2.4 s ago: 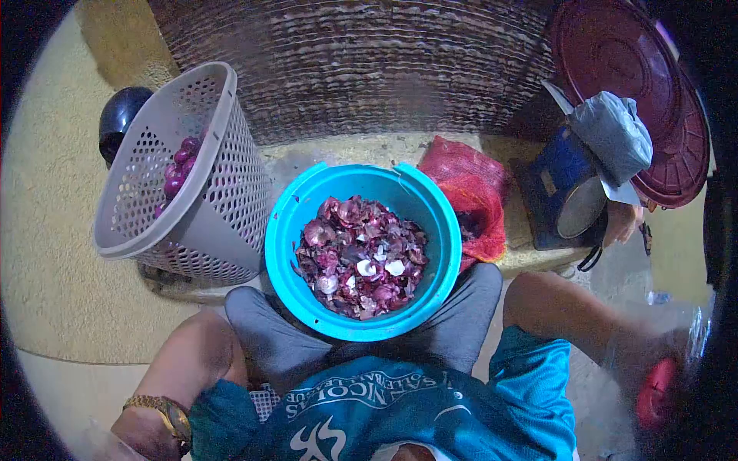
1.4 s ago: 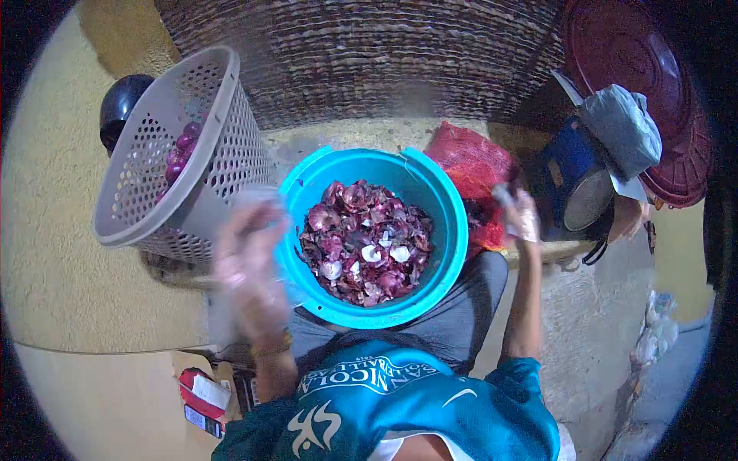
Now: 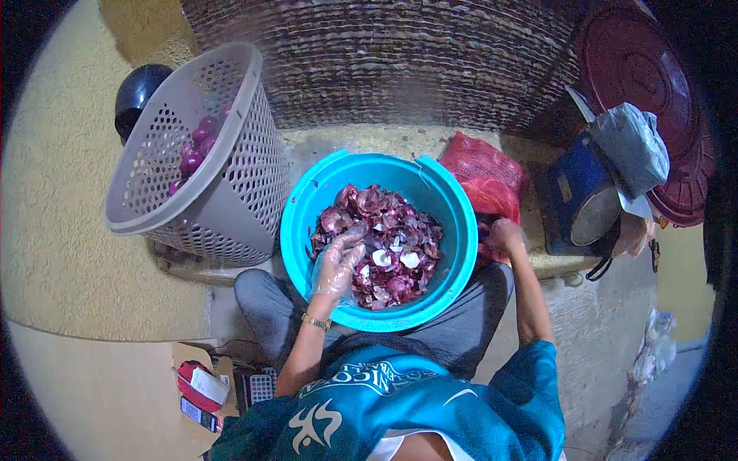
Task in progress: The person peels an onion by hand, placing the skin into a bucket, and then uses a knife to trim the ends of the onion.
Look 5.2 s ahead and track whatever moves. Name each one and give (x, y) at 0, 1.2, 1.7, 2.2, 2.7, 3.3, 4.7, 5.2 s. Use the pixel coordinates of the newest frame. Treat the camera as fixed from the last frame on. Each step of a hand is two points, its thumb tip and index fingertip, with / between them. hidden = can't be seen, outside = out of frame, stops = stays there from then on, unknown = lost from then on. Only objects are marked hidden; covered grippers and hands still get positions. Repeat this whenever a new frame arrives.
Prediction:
red onion: hidden hidden hidden (479, 231) (379, 246) (378, 248) (351, 229) (348, 230)
left hand: (362, 248)/(359, 235) (360, 249)/(359, 236) (362, 248)/(362, 238) (390, 257)/(382, 230) (393, 259)/(375, 223) (397, 265)/(383, 230) (368, 243)/(348, 210) (355, 237)/(344, 209)
right hand: (489, 230)/(496, 228) (493, 240)/(499, 234) (485, 235)/(494, 219) (483, 229)/(474, 221) (389, 230)/(392, 222) (398, 237)/(395, 232) (407, 259)/(405, 229) (405, 258)/(412, 223)

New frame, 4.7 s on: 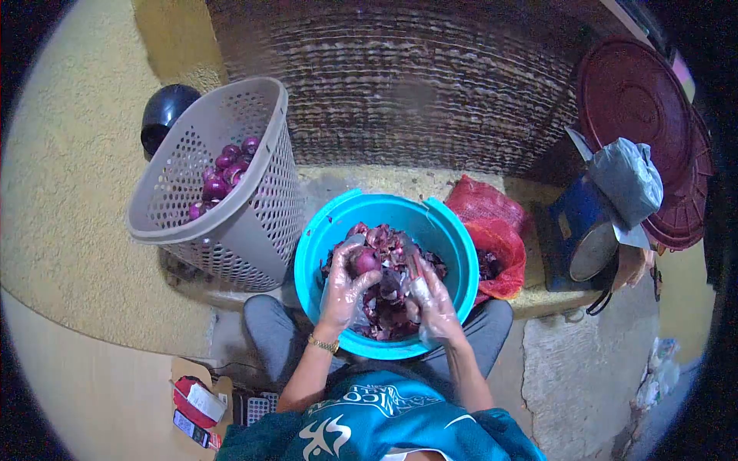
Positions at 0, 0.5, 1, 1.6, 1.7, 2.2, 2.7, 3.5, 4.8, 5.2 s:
red onion: (363, 262) (360, 262) (358, 262) (358, 263) (357, 263) (362, 261) (365, 265) (363, 269) (370, 272) (370, 275)
red-handled knife: (415, 265) (414, 265) (402, 273) (394, 284) (392, 284) (391, 281) (394, 282) (397, 279) (412, 253) (408, 248)
left hand: (378, 275)/(361, 244) (367, 268)/(357, 244) (375, 278)/(355, 247) (379, 277)/(355, 252) (378, 278)/(355, 251) (381, 273)/(359, 248) (383, 275)/(363, 250) (362, 266)/(360, 254) (385, 287)/(372, 256) (386, 290)/(372, 257)
right hand: (413, 291)/(412, 264) (410, 290)/(418, 259) (406, 299)/(407, 285) (396, 306)/(400, 290) (395, 308)/(398, 289) (396, 308)/(400, 282) (398, 307)/(402, 292) (407, 303)/(406, 286) (394, 273)/(394, 266) (391, 267)/(391, 262)

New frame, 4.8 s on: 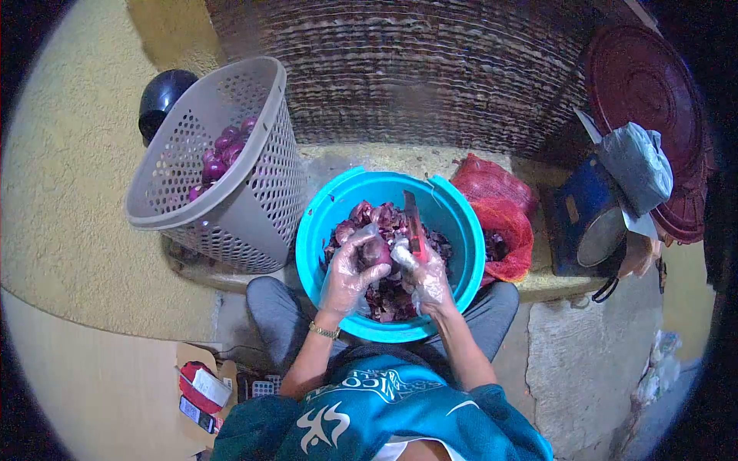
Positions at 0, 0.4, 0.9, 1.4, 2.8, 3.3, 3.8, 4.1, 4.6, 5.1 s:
red onion: (372, 252) (373, 256) (364, 254) (361, 249) (365, 251) (368, 257) (374, 258) (366, 262) (380, 272) (367, 260)
red-handled knife: (416, 233) (412, 227) (426, 226) (395, 263) (393, 262) (397, 262) (432, 250) (422, 258) (408, 258) (427, 256)
left hand: (388, 268)/(374, 235) (389, 271)/(375, 237) (360, 252)/(362, 232) (367, 259)/(361, 232) (373, 259)/(368, 236) (380, 263)/(371, 238) (387, 271)/(371, 235) (366, 259)/(369, 241) (387, 256)/(391, 250) (357, 243)/(369, 239)
right hand: (397, 254)/(397, 246) (394, 247)/(394, 242) (426, 243)/(425, 235) (405, 283)/(402, 267) (406, 288)/(406, 263) (408, 287)/(411, 258) (436, 267)/(427, 268) (436, 264)/(422, 269) (416, 285)/(416, 274) (434, 264)/(422, 266)

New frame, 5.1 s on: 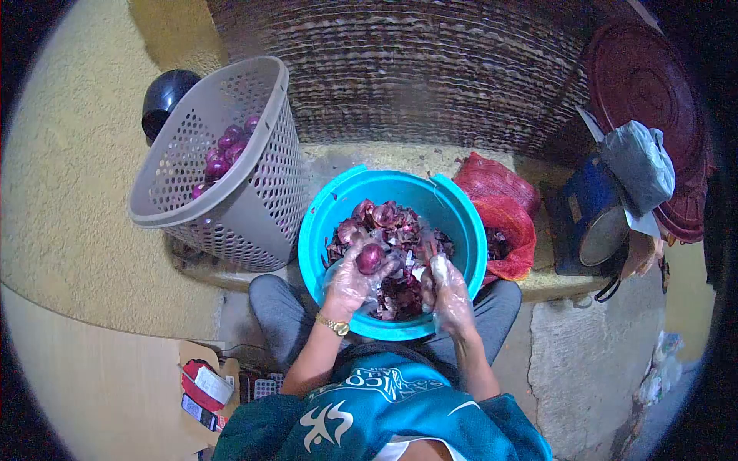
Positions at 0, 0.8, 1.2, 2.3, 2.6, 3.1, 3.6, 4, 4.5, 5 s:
red onion: (369, 258) (374, 258) (377, 260) (372, 253) (368, 250) (355, 251) (364, 256) (370, 264) (373, 265) (376, 268)
red-handled knife: (429, 254) (413, 250) (404, 252) (404, 248) (407, 245) (423, 239) (413, 246) (400, 262) stops
left hand: (359, 241)/(371, 236) (361, 238)/(380, 236) (367, 240)/(380, 241) (359, 241)/(372, 235) (377, 250)/(369, 230) (340, 238)/(352, 227) (347, 238)/(364, 231) (355, 241)/(375, 238) (358, 240)/(378, 238) (365, 243)/(385, 242)
right hand: (435, 262)/(424, 264) (392, 266)/(404, 244) (382, 265)/(392, 255) (380, 261)/(383, 247) (383, 260)/(386, 260) (416, 244)/(416, 233) (407, 259)/(408, 249) (378, 287)/(402, 258) (383, 286)/(408, 255) (388, 289)/(406, 253)

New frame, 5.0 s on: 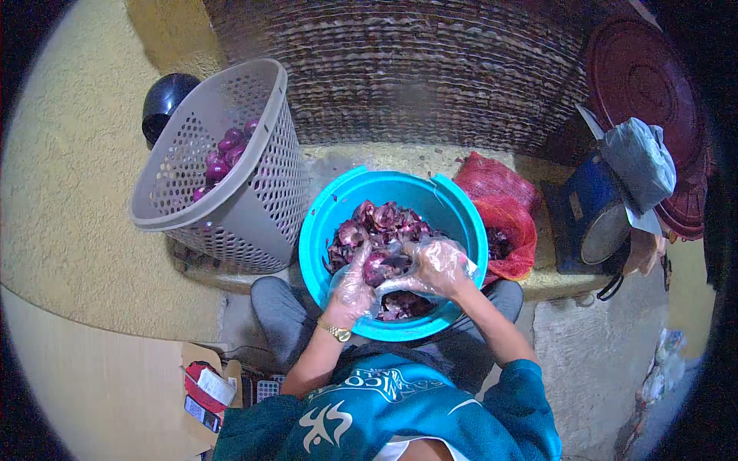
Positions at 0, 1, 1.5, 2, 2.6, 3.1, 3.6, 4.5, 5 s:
left hand: (366, 244)/(386, 243) (368, 239)/(388, 238) (369, 239)/(383, 238) (365, 245)/(373, 237) (360, 239)/(377, 238) (366, 245)/(375, 238) (354, 243)/(369, 239) (362, 245)/(377, 238) (350, 243)/(367, 233)
right hand: (389, 289)/(406, 254) (393, 286)/(410, 249) (393, 281)/(417, 253) (384, 281)/(413, 264) (386, 283)/(418, 265) (387, 281)/(410, 262) (384, 278)/(406, 268) (387, 279)/(408, 273) (384, 277)/(401, 269)

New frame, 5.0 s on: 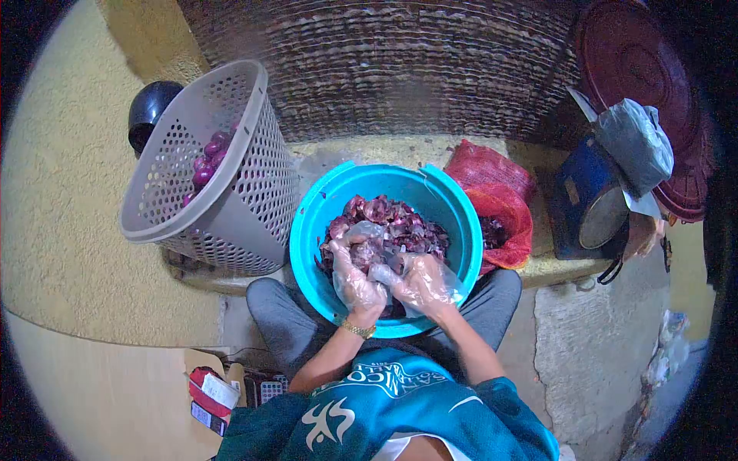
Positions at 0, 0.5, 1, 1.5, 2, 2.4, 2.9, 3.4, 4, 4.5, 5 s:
red onion: (366, 255) (370, 257) (368, 256) (362, 259) (362, 255) (359, 255) (355, 259) (338, 247) (352, 249) stops
red-handled knife: (394, 262) (398, 264) hidden hidden hidden (387, 261) hidden hidden (401, 242) (386, 250) (385, 251)
left hand: (338, 241)/(355, 230) (341, 241)/(373, 238) (340, 246)/(369, 240) (359, 261)/(361, 240) (346, 246)/(358, 236) (332, 246)/(359, 237) (360, 258)/(355, 239) (306, 230)/(336, 228) (331, 234)/(354, 226) stops
right hand: (374, 274)/(393, 265) (379, 275)/(396, 273) (379, 266)/(379, 260) (379, 255)/(372, 286) (375, 256)/(369, 265) (366, 268)/(377, 264) (368, 252)/(363, 264) (405, 227)/(420, 237) (380, 257)/(407, 241) (362, 266)/(379, 239) (365, 262)/(377, 247)

